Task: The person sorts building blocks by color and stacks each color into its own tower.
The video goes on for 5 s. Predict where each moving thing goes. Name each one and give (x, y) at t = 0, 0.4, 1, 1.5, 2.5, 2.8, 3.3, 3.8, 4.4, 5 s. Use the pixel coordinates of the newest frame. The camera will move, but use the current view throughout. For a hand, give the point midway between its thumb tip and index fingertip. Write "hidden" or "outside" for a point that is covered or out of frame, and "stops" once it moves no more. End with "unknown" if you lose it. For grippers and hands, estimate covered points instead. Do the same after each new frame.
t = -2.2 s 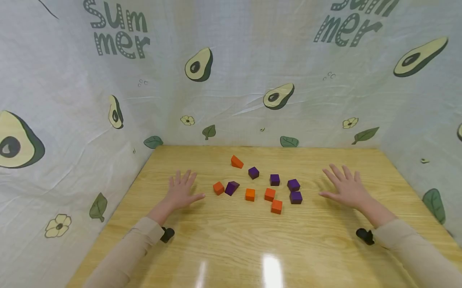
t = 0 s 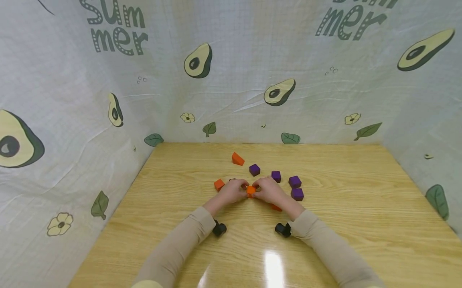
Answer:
orange cube: (250, 191) (249, 192) (239, 198) (231, 202) (227, 204) stops
orange cube: (276, 208) (276, 208) (276, 208) (276, 208) (276, 208) (276, 208) (276, 208) (276, 208) (276, 204) (263, 206)
left hand: (250, 192) (249, 194) (238, 201) (230, 205) (225, 207) stops
right hand: (253, 194) (252, 195) (241, 201) (232, 204) (228, 206) (228, 206) (254, 189) (276, 196) (279, 205) (266, 208)

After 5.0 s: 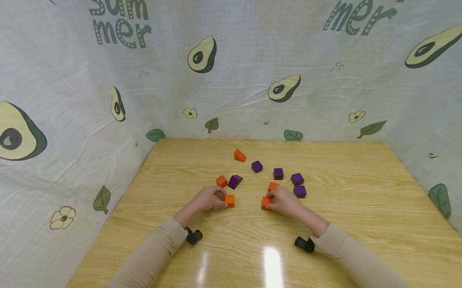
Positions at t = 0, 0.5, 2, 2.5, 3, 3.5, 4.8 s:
orange cube: (267, 203) (247, 201) (240, 200) stops
right hand: (269, 205) (248, 203) (240, 202) (240, 202) (240, 202) (254, 188) (275, 188)

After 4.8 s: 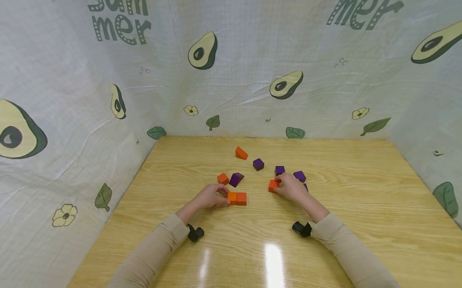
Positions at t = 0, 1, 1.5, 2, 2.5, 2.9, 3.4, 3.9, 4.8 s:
orange cube: (274, 186) (250, 189) (244, 192) stops
right hand: (277, 186) (252, 191) (245, 193) (243, 195) (242, 196) (243, 195) (244, 195) (245, 198) (244, 200)

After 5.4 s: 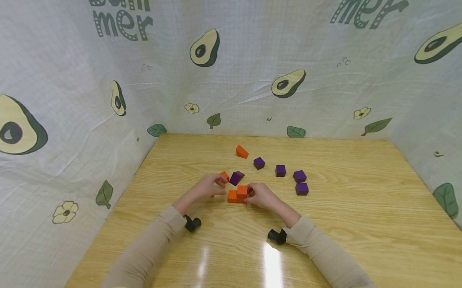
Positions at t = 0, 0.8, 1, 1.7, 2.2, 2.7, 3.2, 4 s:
orange cube: (224, 176) (224, 177) (223, 178) (227, 183) (232, 189) stops
left hand: (228, 189) (224, 178) (223, 180) (228, 185) (232, 192) (233, 192) (232, 197) (231, 197)

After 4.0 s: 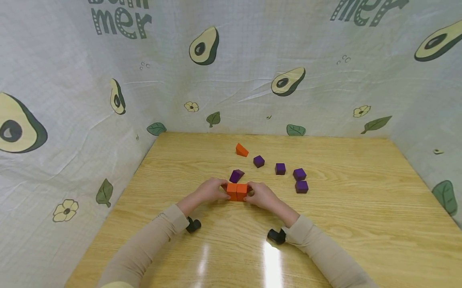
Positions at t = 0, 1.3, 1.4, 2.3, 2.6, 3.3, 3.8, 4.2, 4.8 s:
orange triangular block: (242, 150) (242, 150) (242, 150) (243, 150) (244, 152) (239, 152) (236, 143) (229, 146) (232, 170)
left hand: (231, 196) (228, 155) (230, 152) (239, 148) (242, 149) (237, 152) (234, 142) (228, 141) (235, 171)

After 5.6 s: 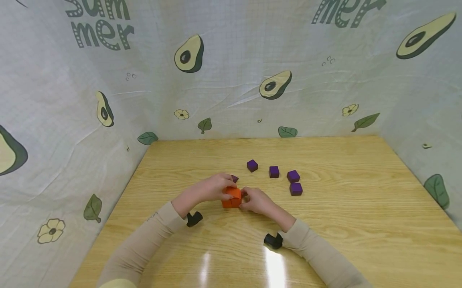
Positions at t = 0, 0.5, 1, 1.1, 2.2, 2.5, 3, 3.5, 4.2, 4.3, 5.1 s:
left hand: (235, 195) (234, 196) (235, 194) (233, 195) (234, 195) (234, 195) (232, 191) (217, 187) (236, 175) (247, 176) (295, 186)
right hand: (240, 204) (240, 203) (240, 203) (240, 203) (241, 204) (240, 204) (241, 204) (253, 196) (302, 185) stops

